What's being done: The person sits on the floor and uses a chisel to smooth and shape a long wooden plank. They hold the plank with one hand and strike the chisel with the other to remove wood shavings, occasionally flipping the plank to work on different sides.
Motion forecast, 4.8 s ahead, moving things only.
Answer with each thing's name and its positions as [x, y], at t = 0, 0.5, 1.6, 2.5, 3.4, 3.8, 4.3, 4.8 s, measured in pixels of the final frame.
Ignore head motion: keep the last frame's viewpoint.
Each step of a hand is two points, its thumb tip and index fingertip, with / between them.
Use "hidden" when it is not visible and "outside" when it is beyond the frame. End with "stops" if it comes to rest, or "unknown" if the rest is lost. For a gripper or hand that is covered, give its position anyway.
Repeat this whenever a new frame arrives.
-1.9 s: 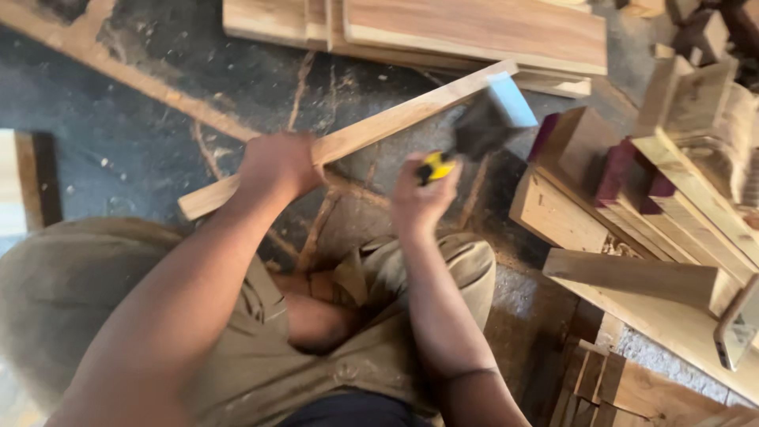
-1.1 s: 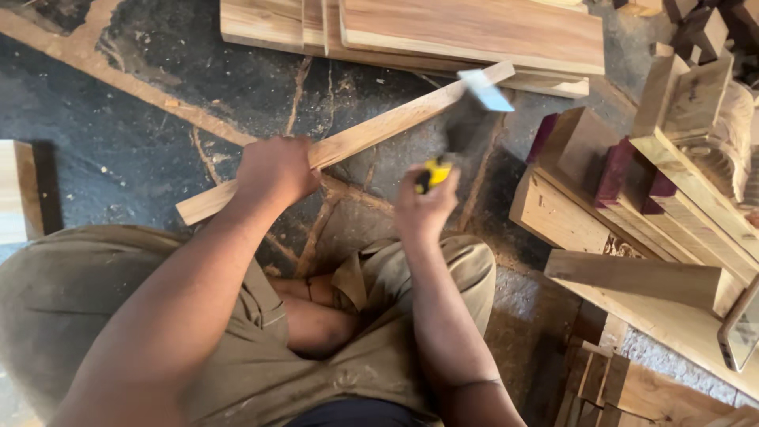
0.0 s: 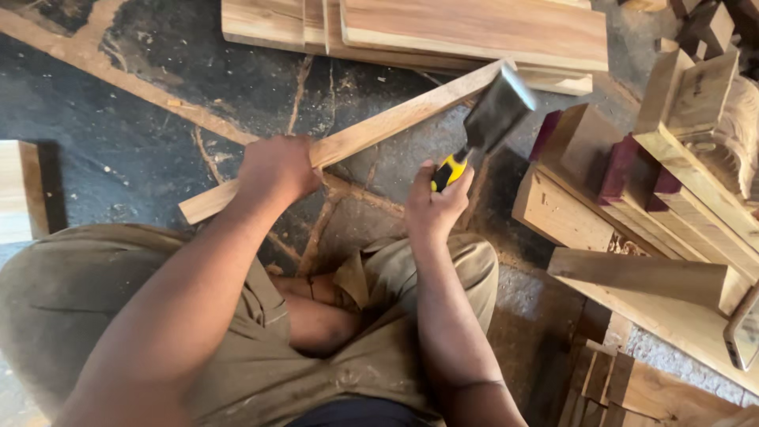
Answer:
wide chisel with yellow and black handle: [468, 148] [431, 156] [450, 147] [420, 155] [379, 143] [385, 142] [397, 154] [454, 163]
right hand: [429, 166]/[444, 167] [399, 173]/[413, 172] [411, 164]/[425, 165] [389, 169]/[396, 167] [381, 167]/[393, 160] [387, 170]/[398, 161] [383, 177]/[394, 174] [403, 176]/[415, 175]

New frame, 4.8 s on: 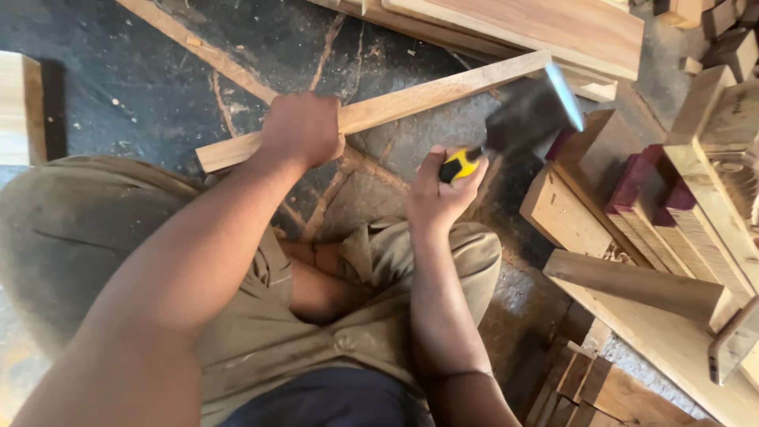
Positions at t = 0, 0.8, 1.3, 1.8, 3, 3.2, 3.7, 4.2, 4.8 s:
wide chisel with yellow and black handle: [484, 148] [476, 143] [420, 129] [404, 119] [417, 121] [422, 125] [386, 126] [450, 143] [409, 127]
long narrow wooden plank: [375, 110] [371, 114] [375, 113] [376, 111] [387, 109] [390, 108] [382, 109] [394, 111] [418, 104]
left hand: [328, 136]/[326, 122] [329, 137]/[328, 122] [327, 139]/[328, 125] [330, 140]/[329, 120] [338, 137]/[329, 117] [339, 141]/[331, 120] [335, 140]/[329, 119] [302, 144]/[300, 127] [332, 139]/[329, 120]
right hand: [430, 155]/[441, 156] [422, 144]/[435, 145] [397, 155]/[424, 143] [390, 156]/[406, 151] [400, 156]/[415, 151] [396, 150]/[414, 147] [382, 165]/[399, 158] [411, 164]/[422, 161] [404, 156]/[418, 146]

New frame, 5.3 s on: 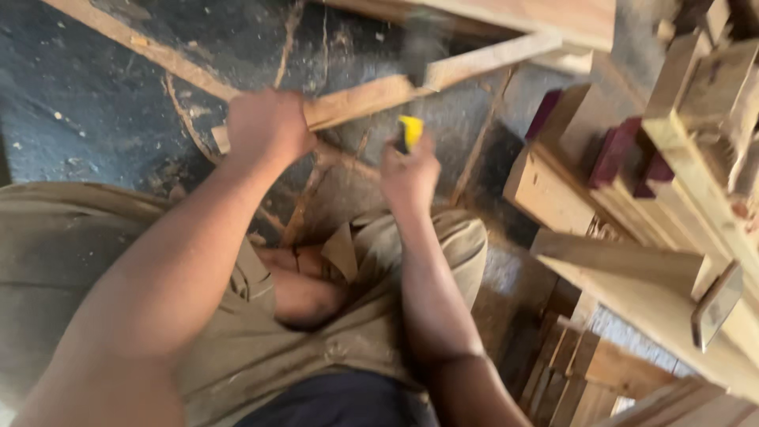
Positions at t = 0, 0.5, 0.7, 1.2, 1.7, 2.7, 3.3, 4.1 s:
wide chisel with yellow and black handle: [414, 101] [469, 120] [390, 113] [397, 99] [458, 115] [444, 121] [378, 139] [387, 155]
long narrow wooden plank: [387, 93] [392, 91] [389, 92] [391, 93] [392, 89] [398, 96] [460, 91] [460, 91]
left hand: [306, 136]/[295, 120] [303, 136]/[295, 119] [303, 130]/[302, 112] [303, 134]/[298, 117] [302, 131]/[295, 110] [275, 158]/[243, 128] [370, 120]/[360, 100] [389, 142]/[378, 119]
right hand: [395, 138]/[411, 132] [416, 140]/[431, 138] [381, 150]/[397, 133] [389, 139]/[401, 133] [415, 139]/[431, 136] [411, 150]/[425, 142] [354, 196]/[364, 182] [382, 221]/[365, 199]

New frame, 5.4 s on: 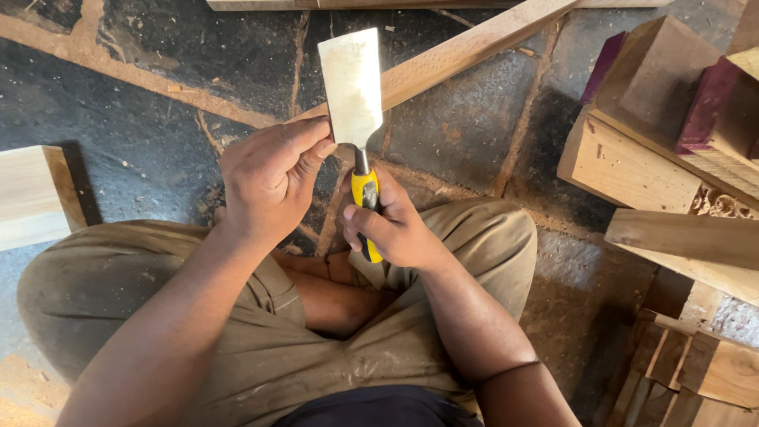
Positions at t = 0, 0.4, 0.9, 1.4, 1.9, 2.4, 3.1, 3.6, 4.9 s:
wide chisel with yellow and black handle: [359, 152] [363, 149] [357, 145] [341, 146] [341, 145] [352, 159] [371, 140] [449, 136] [355, 103]
long narrow wooden plank: [427, 68] [427, 68] [427, 68] [427, 68] [427, 68] [427, 68] [389, 90] [365, 93] [337, 83]
left hand: [334, 139]/[328, 124] [336, 135]/[328, 121] [331, 127]/[317, 120] [345, 139]/[314, 120] [345, 139]/[316, 122] [326, 119]/[319, 125] [277, 162]/[247, 152] [259, 159]/[258, 137] [244, 139]/[242, 127]
right hand: [349, 214]/[345, 190] [349, 207]/[350, 192] [347, 200]/[363, 183] [345, 200]/[357, 158] [347, 202]/[359, 154] [359, 227]/[349, 203] [364, 201]/[368, 183] [402, 158]/[414, 146] [342, 132]/[353, 119]

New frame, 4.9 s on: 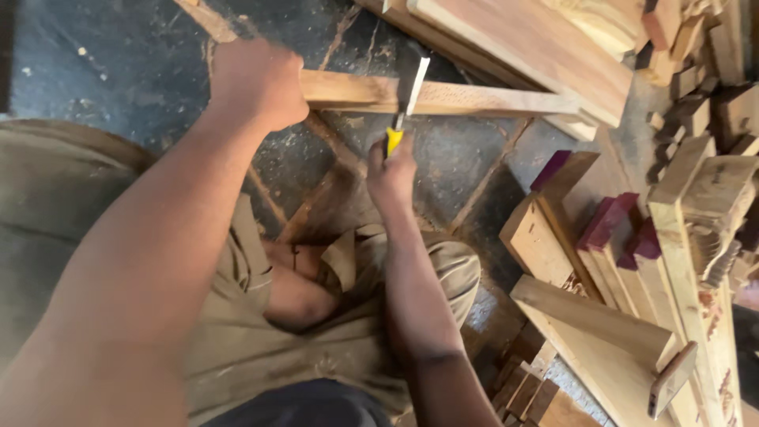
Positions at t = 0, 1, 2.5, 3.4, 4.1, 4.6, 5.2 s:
wide chisel with yellow and black handle: [401, 116] [435, 105] [492, 144] [485, 154] [394, 99] [406, 97] [467, 174]
long narrow wooden plank: [409, 96] [411, 93] [414, 94] [423, 95] stops
left hand: [283, 99]/[281, 86] [290, 101]/[285, 87] [287, 97]/[290, 82] [290, 97]/[290, 79] [293, 92]/[294, 72] [301, 106]/[285, 75] [289, 97]/[290, 76]
right hand: [379, 136]/[391, 128] [404, 128]/[410, 127] [421, 142]/[429, 139] [416, 146]/[428, 145] [373, 140]/[387, 134] [375, 136]/[390, 132] [400, 157]/[405, 149]

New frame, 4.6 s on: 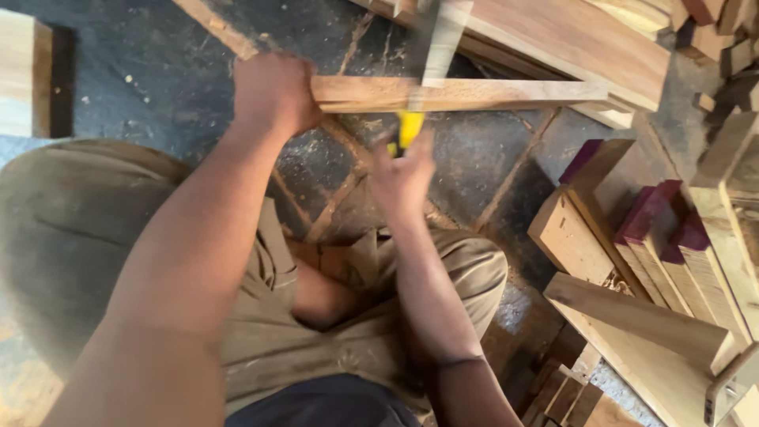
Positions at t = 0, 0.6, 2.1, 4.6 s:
wide chisel with yellow and black handle: [416, 97] [479, 169] [371, 106] [423, 261]
long narrow wooden plank: [434, 94] [433, 95] [434, 94] [558, 240]
left hand: [316, 113]/[301, 85] [305, 106]/[306, 86] [304, 98]/[304, 80] [463, 239]/[487, 203]
right hand: [388, 137]/[403, 133] [411, 156]/[416, 147] [370, 139]/[384, 133] [389, 312]/[397, 304]

